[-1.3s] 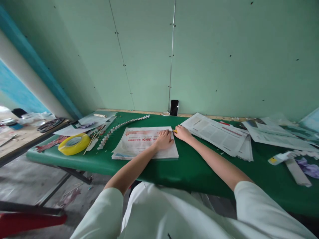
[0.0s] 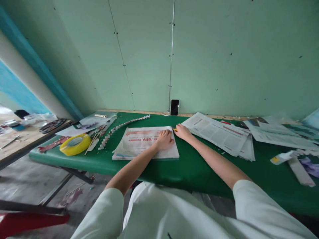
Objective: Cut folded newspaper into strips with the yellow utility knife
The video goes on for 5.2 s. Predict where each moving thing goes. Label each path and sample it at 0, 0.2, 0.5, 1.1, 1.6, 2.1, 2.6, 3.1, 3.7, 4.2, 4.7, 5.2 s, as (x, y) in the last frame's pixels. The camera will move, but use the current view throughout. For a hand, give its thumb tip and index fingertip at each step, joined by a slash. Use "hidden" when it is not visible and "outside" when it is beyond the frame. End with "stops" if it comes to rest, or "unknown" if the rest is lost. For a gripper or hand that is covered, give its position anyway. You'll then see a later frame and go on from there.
yellow utility knife: (176, 130) (176, 131) (177, 129) (183, 141) (181, 142) (181, 142) (182, 140) (177, 142) stops
left hand: (173, 140)/(173, 133) (173, 140)/(172, 133) (171, 139)/(173, 133) (168, 136)/(171, 137) (168, 135)/(170, 137) (168, 135)/(170, 137) (172, 135)/(175, 132) (169, 133)/(172, 133) (168, 133)/(171, 131) (169, 135)/(171, 131) (170, 134)/(172, 130) (166, 133)/(169, 132)
right hand: (175, 131)/(176, 130) (175, 131)/(176, 130) (176, 128)/(178, 129) (173, 139)/(179, 139) (172, 140)/(180, 137) (171, 140)/(178, 138) (174, 138)/(179, 136) (169, 137)/(172, 138) (166, 135)/(172, 137) (166, 137)/(172, 138) (168, 132)/(172, 139) (170, 133)/(174, 139)

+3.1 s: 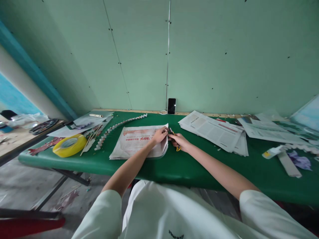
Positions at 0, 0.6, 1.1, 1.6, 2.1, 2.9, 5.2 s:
folded newspaper stack: (142, 141) (142, 142) (142, 142) (142, 141) (142, 141) (144, 141) (157, 137)
yellow utility knife: (175, 140) (174, 140) (173, 140) (173, 141) (173, 141) (177, 133) (184, 120)
left hand: (167, 132)/(169, 131) (165, 132)/(169, 129) (166, 133)/(169, 129) (167, 133)/(169, 129) (164, 131)/(166, 131) (168, 131)/(172, 132) (180, 123)/(176, 124)
right hand: (166, 135)/(170, 136) (164, 133)/(170, 136) (163, 136)/(170, 136) (165, 131)/(169, 137) (167, 132)/(172, 138) (170, 133)/(172, 134) (184, 121)/(181, 120)

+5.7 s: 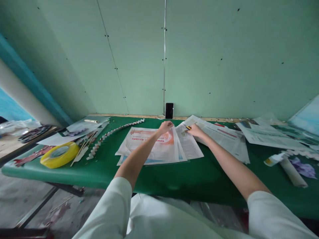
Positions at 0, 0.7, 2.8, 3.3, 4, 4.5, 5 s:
folded newspaper stack: (156, 143) (174, 139) (151, 168) (153, 169) (152, 170) (169, 116) (168, 119)
yellow utility knife: (188, 127) (202, 93) (177, 144) (176, 142) (178, 141) (207, 120) (202, 125)
left hand: (173, 125)/(173, 126) (167, 131)/(166, 127) (120, 167)/(118, 163) (118, 168)/(117, 163) (123, 171)/(123, 161) (141, 119)/(142, 118) (143, 121)/(144, 120)
right hand: (185, 131)/(188, 132) (197, 98)/(201, 97) (172, 150)/(176, 147) (172, 151)/(175, 141) (171, 148)/(176, 145) (195, 120)/(200, 119) (192, 121)/(197, 126)

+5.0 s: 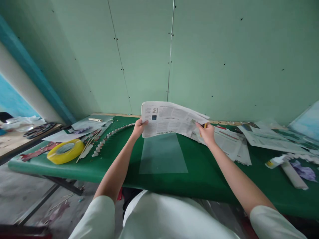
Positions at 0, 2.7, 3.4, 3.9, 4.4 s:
folded newspaper stack: (172, 119) (193, 125) (184, 111) (188, 129) (183, 123)
yellow utility knife: (206, 126) (217, 123) (221, 111) (214, 122) (219, 109)
translucent plastic sheet: (162, 154) (171, 162) (173, 158) stops
left hand: (149, 120)/(149, 119) (150, 168)/(159, 167) (151, 117)/(146, 107) (159, 123)/(159, 117) unknown
right hand: (196, 122)/(201, 127) (205, 122)/(212, 126) (206, 112)/(212, 116) (200, 122)/(211, 127) (203, 110)/(210, 113)

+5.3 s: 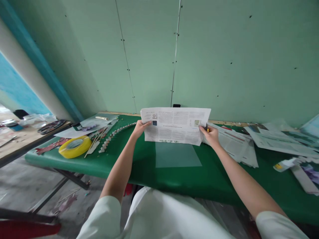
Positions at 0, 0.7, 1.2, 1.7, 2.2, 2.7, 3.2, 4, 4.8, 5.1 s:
folded newspaper stack: (174, 125) (172, 128) (171, 129) (173, 133) (172, 138) (172, 139) (172, 140) (176, 144) (176, 142) (177, 142)
yellow utility knife: (207, 129) (202, 130) (203, 137) (202, 131) (171, 155) (170, 159) (171, 161) (196, 135) stops
left hand: (153, 122)/(152, 121) (154, 122)/(152, 123) (154, 126)/(151, 127) (158, 127)/(157, 129) (163, 129)/(168, 131) (165, 128)/(168, 132) (167, 131)/(166, 132) (171, 133)/(170, 132) (171, 133)/(170, 135) (172, 133)/(171, 135)
right hand: (199, 127)/(202, 130) (195, 130)/(201, 132) (195, 130)/(199, 131) (194, 129)/(195, 131) (173, 150)/(164, 148) (171, 153)/(163, 152) (170, 156)/(163, 155) (186, 130)/(194, 135) (184, 132)/(192, 136) (186, 131)/(192, 135)

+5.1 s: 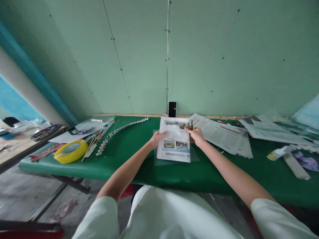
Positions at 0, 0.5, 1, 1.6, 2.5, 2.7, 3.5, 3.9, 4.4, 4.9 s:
folded newspaper stack: (174, 139) (173, 134) (167, 129) (164, 127) (174, 125) (178, 123) (178, 130) (175, 134) stops
yellow utility knife: (192, 130) (190, 134) (186, 136) (186, 138) (192, 133) (196, 130) (191, 129) (184, 136) (187, 142) (186, 136)
translucent plastic sheet: (175, 162) (175, 162) (175, 162) (175, 162) (175, 162) (175, 162) (150, 143) (147, 143) (146, 140) (143, 136)
left hand: (169, 131)/(169, 133) (165, 127)/(166, 129) (159, 123)/(160, 126) (155, 122)/(156, 124) (158, 127)/(156, 127) (161, 133)/(152, 128) (141, 139)/(134, 129) (142, 136)/(137, 133) (139, 136)/(135, 132) (130, 129)/(130, 127)
right hand: (183, 128)/(189, 131) (180, 129)/(188, 134) (176, 134)/(185, 137) (175, 135)/(180, 139) (184, 128)/(189, 132) (188, 126)/(192, 130) (187, 132)/(189, 135) (180, 142)/(179, 133) (186, 146)/(181, 138) (187, 137)/(186, 137)

